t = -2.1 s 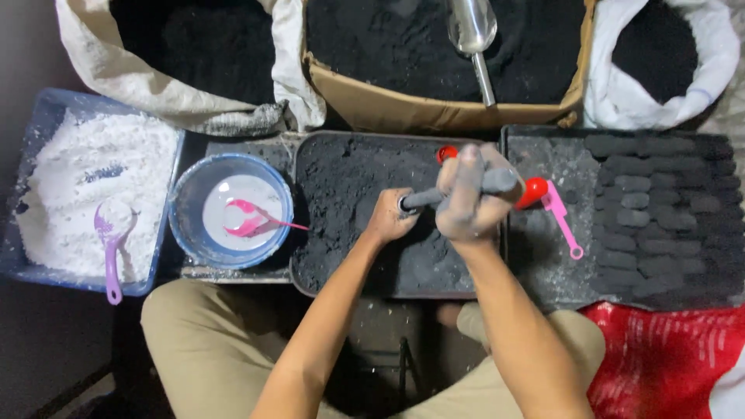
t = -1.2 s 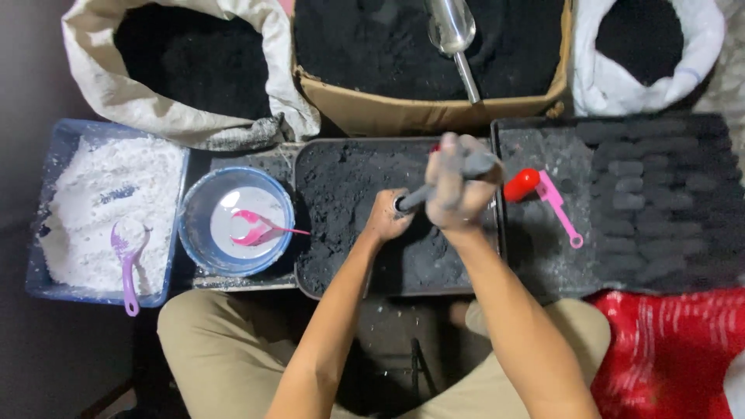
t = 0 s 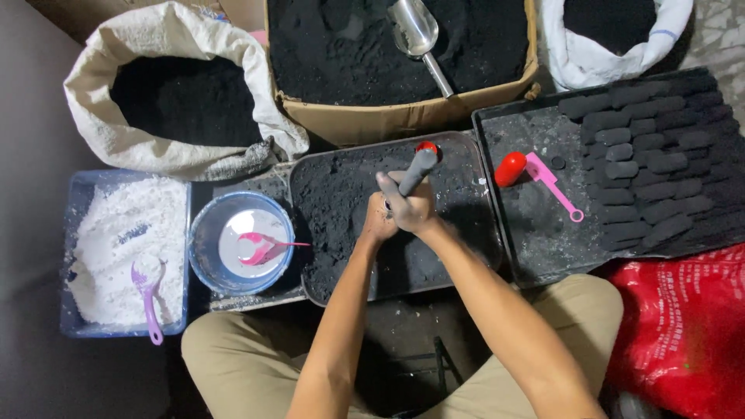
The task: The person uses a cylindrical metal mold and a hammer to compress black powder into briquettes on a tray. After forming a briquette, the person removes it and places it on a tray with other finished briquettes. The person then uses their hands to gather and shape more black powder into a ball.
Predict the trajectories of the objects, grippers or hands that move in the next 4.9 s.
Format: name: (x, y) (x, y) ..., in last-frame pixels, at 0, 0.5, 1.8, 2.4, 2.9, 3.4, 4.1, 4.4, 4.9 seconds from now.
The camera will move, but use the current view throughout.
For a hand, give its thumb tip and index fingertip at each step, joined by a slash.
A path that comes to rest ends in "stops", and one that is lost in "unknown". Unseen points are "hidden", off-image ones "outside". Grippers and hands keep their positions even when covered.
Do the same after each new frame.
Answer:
gray tamping rod: (411, 180) (398, 177) (404, 187) (418, 166) (392, 183) (399, 184) (403, 176) (384, 163) (409, 181)
left hand: (407, 209)/(399, 214) (407, 205)/(395, 214) (390, 185)/(390, 211) (401, 209)/(387, 217) (380, 172)/(393, 194) (403, 206)/(392, 215) stops
right hand: (380, 174)/(399, 207) (374, 172)/(395, 199) (374, 179)/(386, 204) (378, 165)/(391, 197) (365, 183)/(387, 207) (370, 181)/(389, 208) (373, 175)/(392, 203) (357, 176)/(378, 201) (377, 184)/(391, 211)

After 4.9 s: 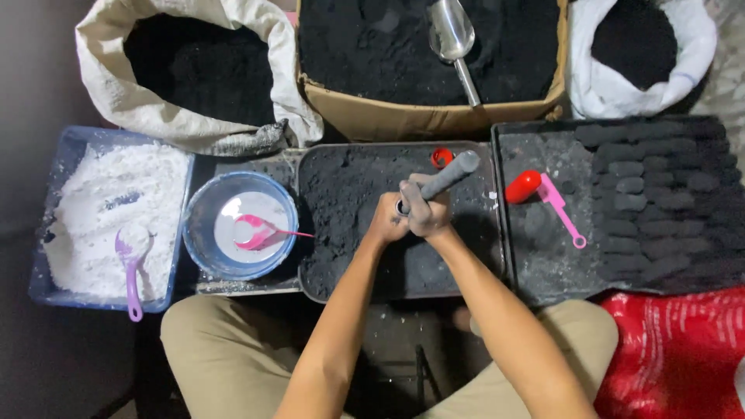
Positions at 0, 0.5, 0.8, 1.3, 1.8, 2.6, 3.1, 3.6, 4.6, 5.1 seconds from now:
cylindrical metal mold: (402, 208) (402, 211) (404, 214) (408, 220) (411, 228) (373, 216) (384, 230) (385, 219) (377, 210) (376, 210)
gray tamping rod: (435, 184) (443, 189) (420, 208) (464, 193) (484, 266) (436, 293) (433, 311) (430, 298) (421, 270) (418, 271)
left hand: (418, 214)/(397, 216) (413, 216)/(395, 220) (414, 208)/(402, 215) (387, 228)/(368, 220) (403, 202)/(402, 211) (371, 196)/(384, 204) (388, 203)/(392, 208) (375, 188)/(388, 200) stops
right hand: (401, 182)/(412, 212) (408, 177)/(415, 211) (390, 195)/(403, 224) (421, 180)/(429, 216) (457, 231)/(439, 259) (400, 253)/(407, 247) (406, 272)/(410, 266) (401, 257)/(406, 253) (406, 256)/(406, 236) (404, 254)/(403, 235)

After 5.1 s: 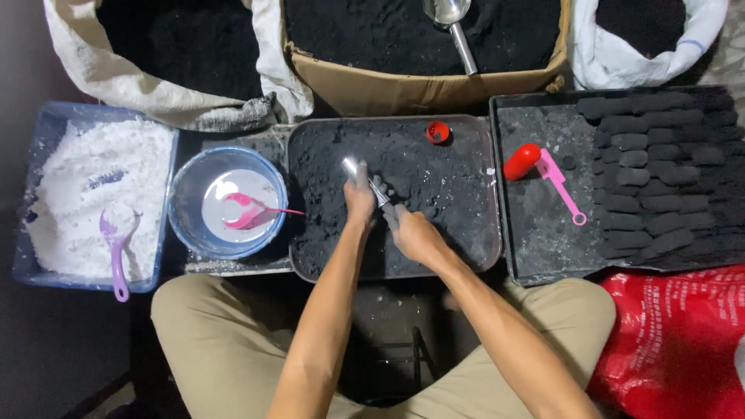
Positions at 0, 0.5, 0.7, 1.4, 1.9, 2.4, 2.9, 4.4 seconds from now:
right hand: (396, 229)/(396, 210) (399, 235)/(398, 213) (395, 233)/(395, 217) (392, 236)/(393, 214) (388, 236)/(388, 216) (393, 235)/(393, 215) (384, 225)/(392, 214) (372, 214)/(385, 196)

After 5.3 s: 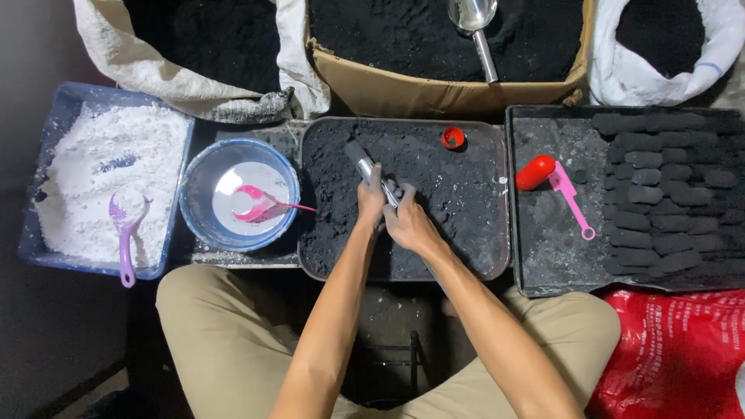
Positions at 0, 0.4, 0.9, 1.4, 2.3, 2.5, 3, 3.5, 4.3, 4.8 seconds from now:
cylindrical metal mold: (377, 182) (381, 183) (405, 189) (390, 163) stops
gray tamping rod: (416, 244) (422, 256) (446, 256) (430, 225) stops
black briquette: (354, 151) (355, 149) (355, 149) (347, 143) (359, 168) (364, 173) (371, 176) (472, 180) (657, 208) (653, 212)
left hand: (382, 164)/(392, 181) (386, 169)/(395, 185) (389, 164)/(387, 191) (365, 143)/(330, 142) (384, 167)/(356, 159) (387, 178)/(369, 171) (389, 177)/(375, 176) (367, 199)/(355, 187) (373, 196)/(361, 176) (372, 196)/(361, 178)
right hand: (388, 209)/(400, 192) (388, 208)/(398, 190) (405, 217)/(419, 193) (396, 194)/(407, 170) (383, 202)/(388, 153) (386, 205)/(389, 160) (386, 207)/(385, 168) (457, 191)/(476, 157) (633, 207)/(688, 200) (627, 207)/(675, 211)

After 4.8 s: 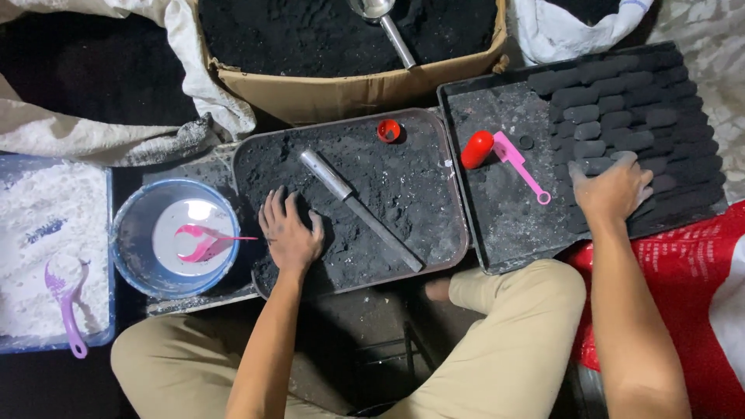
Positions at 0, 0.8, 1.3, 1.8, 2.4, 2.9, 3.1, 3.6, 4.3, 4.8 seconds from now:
cylindrical metal mold: (326, 173) (326, 173) (336, 166) (338, 166) (337, 170) (337, 170) (337, 170) (338, 173) (338, 173) (416, 129)
gray tamping rod: (384, 233) (373, 225) (393, 213) (407, 204) (409, 207) (409, 207) (409, 207) (409, 209) (409, 219) (440, 208)
left hand: (312, 213)/(297, 196) (324, 216)/(300, 192) (329, 218)/(304, 193) (325, 215)/(301, 193) (330, 219)/(303, 187) (325, 201)/(291, 174) (338, 206)/(320, 184) (343, 187)/(356, 176) (340, 242)/(313, 213) (336, 242)/(309, 213)
right hand: (571, 168)/(616, 163) (372, 239)/(373, 213) (380, 223)/(383, 208) (395, 205)/(396, 194) (347, 241)/(361, 202) (342, 252)/(359, 207) (348, 243)/(359, 210) (370, 225)/(385, 198) (374, 207)/(382, 199) (426, 182)/(431, 179)

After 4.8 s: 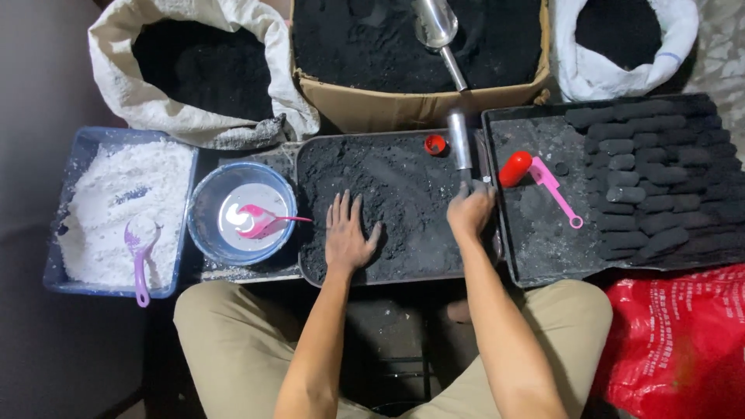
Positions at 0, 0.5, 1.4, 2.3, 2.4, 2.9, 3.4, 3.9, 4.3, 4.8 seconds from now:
heap of black powder: (390, 219) (390, 219) (355, 204) (375, 206) (375, 206) (384, 207) (376, 216) (370, 208) (360, 207) (385, 185)
left hand: (381, 223)/(359, 197) (380, 221)/(358, 192) (351, 205)/(350, 193) (386, 218)/(363, 192) (388, 217)/(363, 196) (378, 225)/(381, 199) (377, 250)/(354, 201) (365, 226)/(350, 194) (367, 228)/(349, 193) (366, 222)/(347, 193)
right hand: (464, 187)/(469, 185) (430, 191)/(442, 178) (362, 251)/(355, 196) (385, 238)/(391, 194) (384, 237)/(389, 194) (380, 236)/(396, 187) (378, 243)/(393, 191) (376, 220)/(385, 188) (346, 184)/(354, 162) (385, 197)/(403, 166)

